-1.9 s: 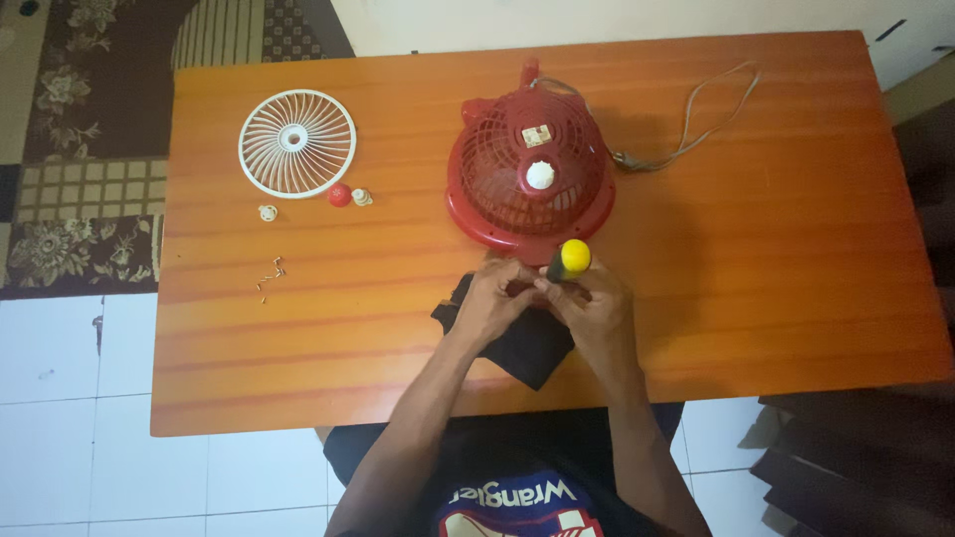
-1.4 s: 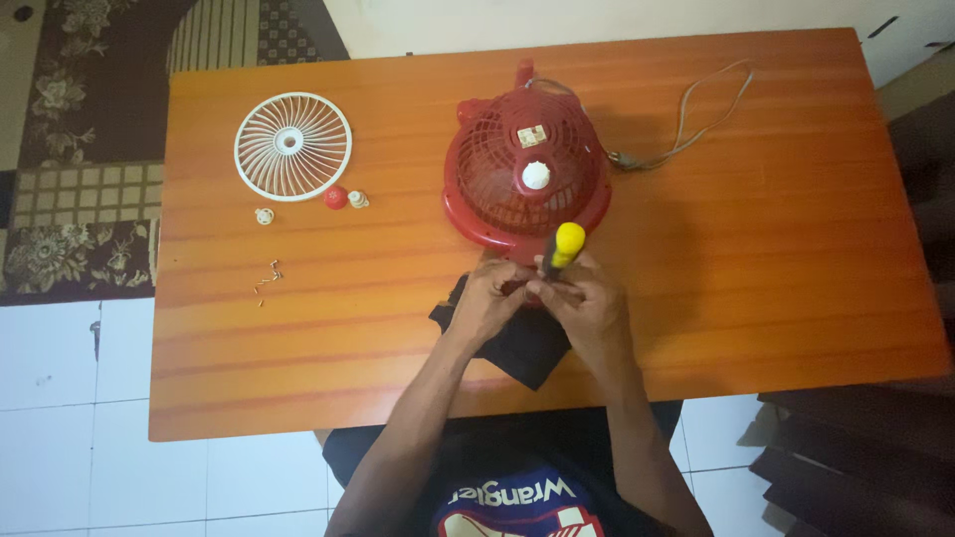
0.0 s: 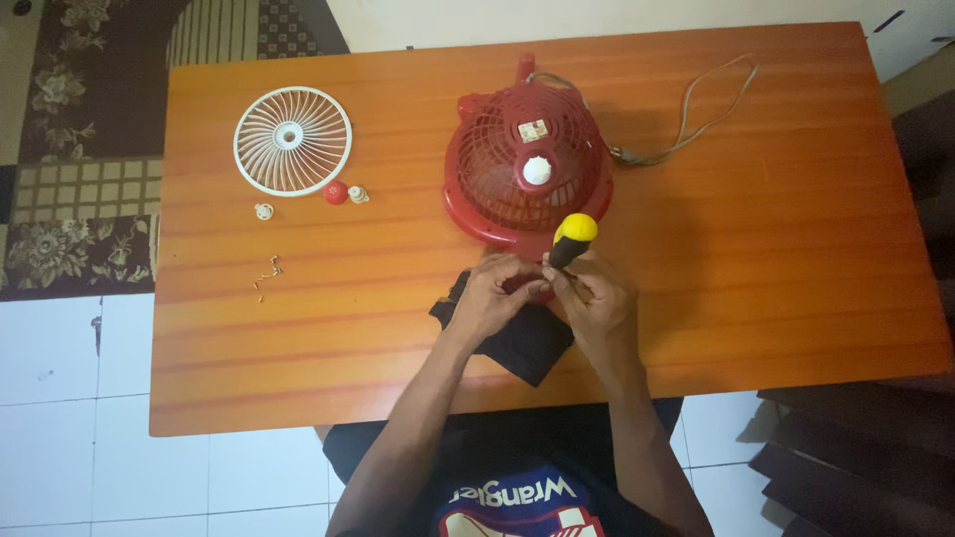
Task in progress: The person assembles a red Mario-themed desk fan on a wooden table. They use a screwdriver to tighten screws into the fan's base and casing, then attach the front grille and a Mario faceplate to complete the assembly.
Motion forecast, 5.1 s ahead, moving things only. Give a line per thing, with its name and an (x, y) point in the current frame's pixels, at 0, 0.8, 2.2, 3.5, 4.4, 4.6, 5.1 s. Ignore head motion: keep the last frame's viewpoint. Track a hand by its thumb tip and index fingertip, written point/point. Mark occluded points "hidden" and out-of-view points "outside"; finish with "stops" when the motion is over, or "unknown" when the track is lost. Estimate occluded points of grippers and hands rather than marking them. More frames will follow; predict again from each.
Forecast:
red desk fan: (528, 169) (528, 169) (528, 169) (535, 174) (513, 185) (507, 188) (513, 173)
yellow and black screwdriver: (563, 251) (592, 236) (279, 273) (602, 266) (681, 220) (674, 213) (727, 223)
left hand: (544, 287)/(542, 273) (525, 299)/(526, 277) (270, 307)/(260, 307) (463, 92)/(450, 83) (419, 207)/(420, 200) (413, 214)/(405, 208) (439, 235)/(436, 223)
right hand: (547, 271)/(551, 258) (562, 258)/(563, 243) (293, 301)/(298, 296) (558, 289)/(577, 300) (647, 212)/(661, 230) (645, 205)/(652, 226) (707, 235)/(686, 245)

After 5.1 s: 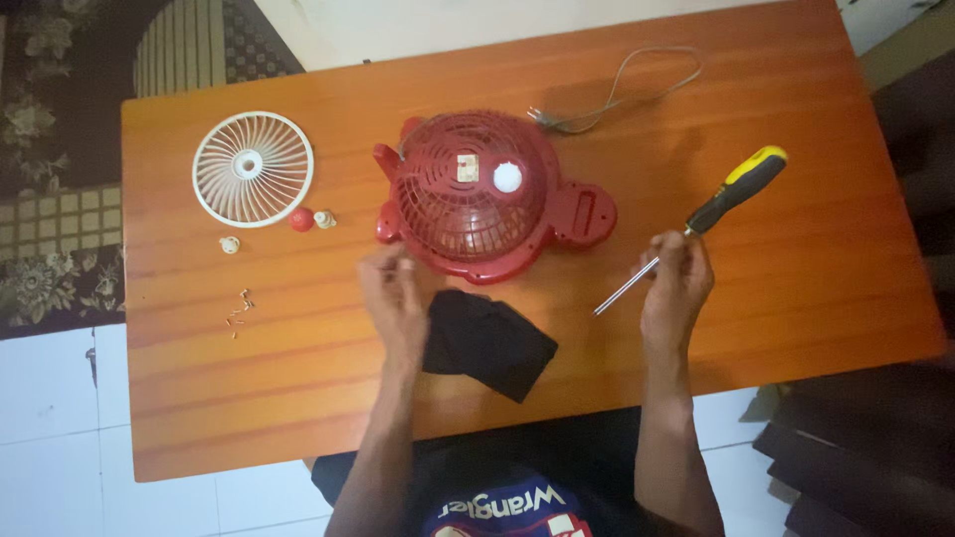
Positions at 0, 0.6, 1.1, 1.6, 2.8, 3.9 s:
yellow and black screwdriver: (697, 224) (597, 220) (575, 216) (547, 235) (547, 224) (548, 218)
left hand: (408, 259)/(405, 247) (514, 304)/(515, 286) (512, 304)/(516, 287) (496, 264)/(497, 233) (567, 246)/(537, 204) (538, 244)/(544, 213)
right hand: (678, 238)/(659, 248) (568, 230)/(568, 236) (547, 228)/(555, 228) (535, 247)/(529, 242) (537, 250)/(532, 246) (544, 250)/(534, 234)

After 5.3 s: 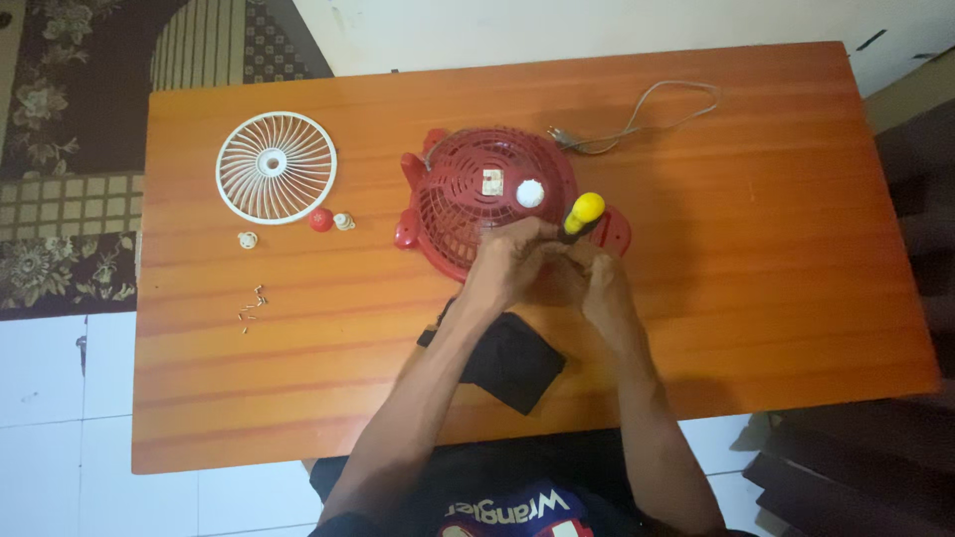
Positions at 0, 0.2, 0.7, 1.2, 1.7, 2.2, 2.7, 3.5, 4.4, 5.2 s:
yellow and black screwdriver: (575, 227) (562, 224) (563, 231) (569, 219) (573, 227) (576, 227) (577, 231) (572, 238) (612, 208) (582, 216)
left hand: (558, 250)/(558, 238) (563, 248)/(550, 234) (567, 250)/(550, 234) (564, 253)/(560, 232) (563, 250)/(558, 237) (570, 249)/(558, 225) (563, 253)/(572, 237) (568, 262)/(568, 247) (537, 246)/(547, 229) (537, 266)/(545, 251)
right hand: (568, 259)/(553, 252) (578, 255)/(562, 251) (566, 255)/(558, 249) (575, 260)/(558, 244) (570, 258)/(553, 238) (566, 260)/(561, 241) (569, 264)/(556, 247) (572, 258)/(559, 249) (572, 243)/(575, 240) (558, 249)/(558, 241)

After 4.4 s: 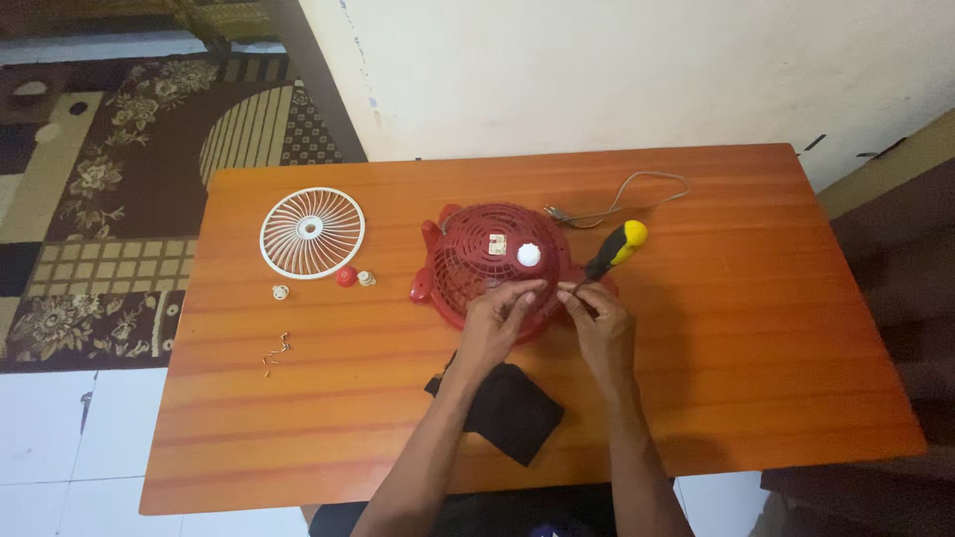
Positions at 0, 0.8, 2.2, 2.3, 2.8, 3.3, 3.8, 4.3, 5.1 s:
yellow and black screwdriver: (598, 265) (573, 272) (566, 272) (573, 276) (564, 280) (569, 285) (563, 266) (574, 262) (571, 263)
left hand: (532, 296)/(541, 282) (532, 314)/(540, 302) (540, 309)/(541, 277) (543, 301)/(544, 267) (561, 297)/(550, 268) (555, 302)/(555, 291) (552, 292)/(556, 276) stops
right hand: (564, 295)/(566, 293) (551, 301)/(551, 294) (552, 306)/(548, 294) (553, 310)/(547, 298) (570, 298)/(558, 291) (558, 316)/(551, 300) (564, 302)/(560, 292) stops

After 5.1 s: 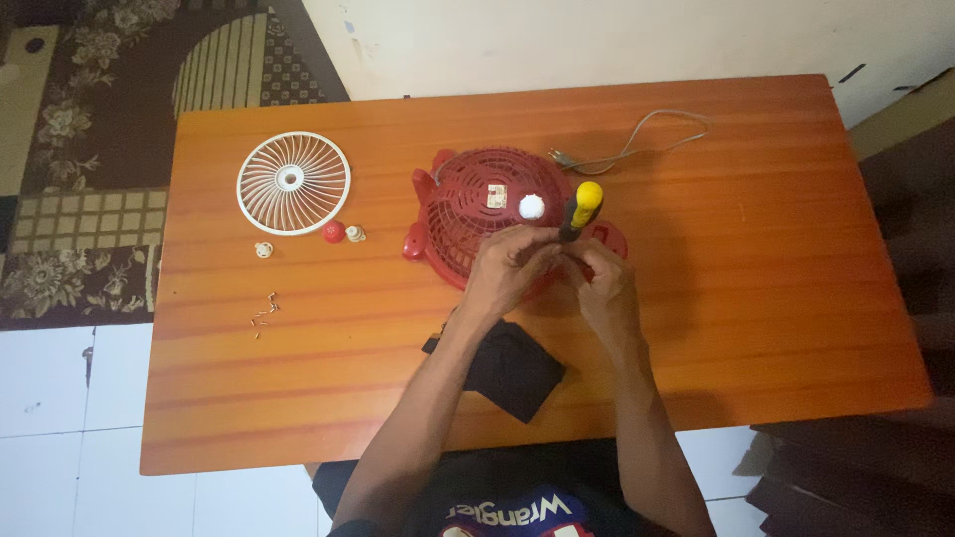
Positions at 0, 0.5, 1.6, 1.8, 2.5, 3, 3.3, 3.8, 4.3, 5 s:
yellow and black screwdriver: (575, 221) (581, 218) (451, 231) (445, 231) (434, 239) (399, 222) (330, 288) (317, 286) (551, 263) (553, 259)
left hand: (554, 251)/(560, 233) (551, 247)/(557, 228) (411, 303)/(407, 291) (402, 311)/(397, 299) (411, 324)/(406, 307) (358, 329)/(360, 325) (314, 338)/(315, 334) (286, 332)/(276, 326) (417, 312)/(410, 300) (499, 301)/(499, 288)
right hand: (562, 259)/(563, 249) (564, 255)/(565, 244) (424, 271)/(422, 266) (420, 272)/(417, 266) (409, 282)/(408, 275) (405, 278)/(402, 281) (339, 330)/(342, 330) (335, 313)/(339, 325) (517, 302)/(515, 306) (517, 276)/(523, 281)

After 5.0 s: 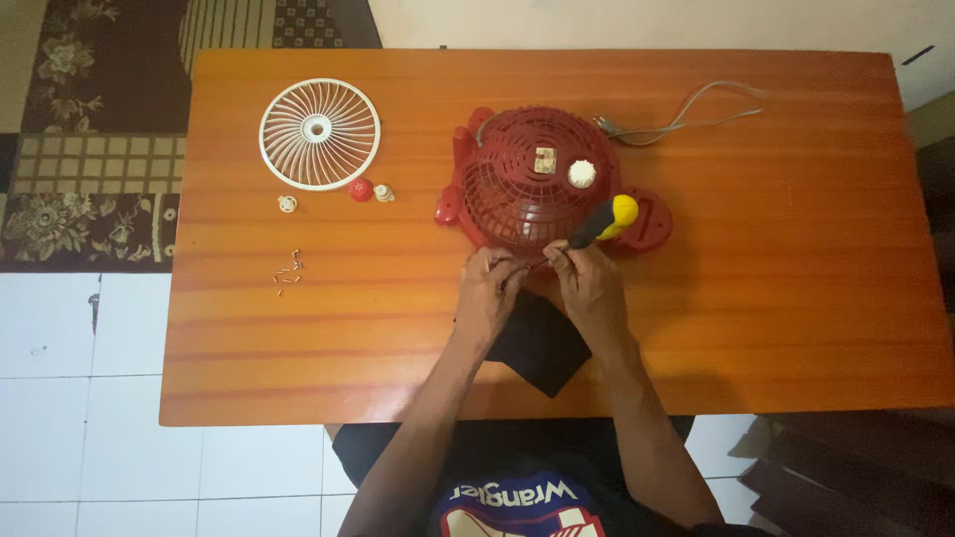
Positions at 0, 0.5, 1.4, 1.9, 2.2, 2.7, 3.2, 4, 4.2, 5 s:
yellow and black screwdriver: (588, 233) (558, 247) (554, 239) (561, 238) (551, 242) (545, 240) (539, 232) (556, 244) (556, 233) (542, 233)
left hand: (524, 273)/(525, 260) (520, 272)/(527, 258) (575, 261)/(557, 205) (567, 267)/(558, 206) (569, 258)/(548, 221) (542, 262)/(541, 221) (541, 263)/(539, 237) (550, 265)/(537, 251) (548, 265)/(546, 241) (550, 267)/(547, 240)
right hand: (549, 249)/(553, 254) (540, 279)/(539, 266) (550, 263)/(554, 250) (544, 268)/(545, 252) (530, 278)/(543, 265) (527, 276)/(540, 257) (525, 275)/(529, 262) (532, 277)/(542, 256) (534, 277)/(539, 258) (535, 270)/(540, 246)

